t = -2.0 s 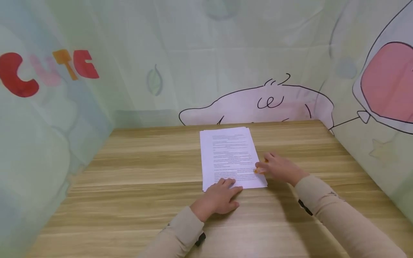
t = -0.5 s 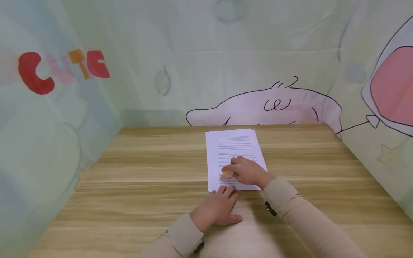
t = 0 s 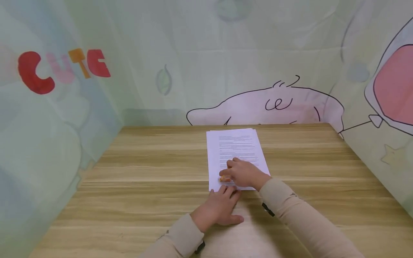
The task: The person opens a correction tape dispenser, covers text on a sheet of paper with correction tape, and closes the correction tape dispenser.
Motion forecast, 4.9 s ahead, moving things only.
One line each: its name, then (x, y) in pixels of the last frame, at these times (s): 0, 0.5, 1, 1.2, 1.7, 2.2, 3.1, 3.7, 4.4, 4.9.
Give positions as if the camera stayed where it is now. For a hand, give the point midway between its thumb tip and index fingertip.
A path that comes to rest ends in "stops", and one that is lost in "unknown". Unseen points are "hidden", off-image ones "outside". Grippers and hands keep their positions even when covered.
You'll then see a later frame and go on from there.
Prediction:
orange correction tape dispenser: (226, 178) (225, 179) (232, 178) (236, 178) (243, 177) (250, 169) (256, 177) (255, 178) (263, 178) (269, 177)
left hand: (234, 204) (234, 203) (234, 203) (234, 203) (235, 203) (235, 202) (244, 201) stops
right hand: (218, 175) (218, 176) (224, 174) (228, 174) (236, 174) (243, 167) (248, 174) (247, 176) (254, 177) (259, 176)

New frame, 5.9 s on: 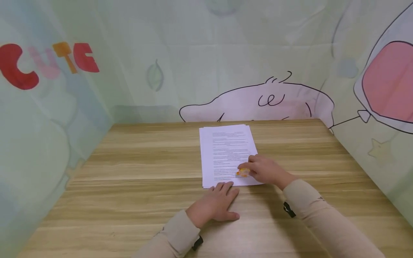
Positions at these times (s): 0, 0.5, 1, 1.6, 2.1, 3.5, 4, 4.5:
orange correction tape dispenser: (243, 172) (232, 175) (232, 176) (237, 176) (244, 175) (248, 166) (229, 175) (226, 177)
left hand: (231, 201) (231, 202) (231, 202) (232, 202) (232, 202) (224, 200) (210, 195) (210, 197)
right hand: (236, 170) (225, 171) (224, 174) (230, 173) (237, 174) (240, 165) (222, 172) (218, 174)

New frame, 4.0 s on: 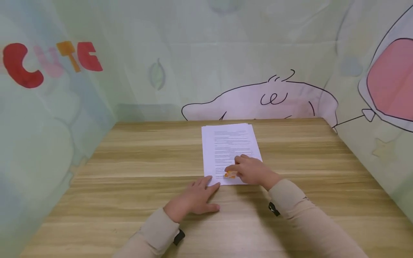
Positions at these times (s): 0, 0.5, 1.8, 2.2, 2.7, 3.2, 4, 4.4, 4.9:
orange correction tape dispenser: (231, 173) (228, 175) (243, 168) (243, 169) (234, 167) (229, 163) (231, 165) (231, 173) (241, 163)
left hand: (212, 194) (212, 195) (212, 196) (212, 194) (217, 174) stops
right hand: (224, 170) (220, 173) (235, 167) (236, 168) (227, 165) (222, 162) (222, 168) (223, 175) (234, 165)

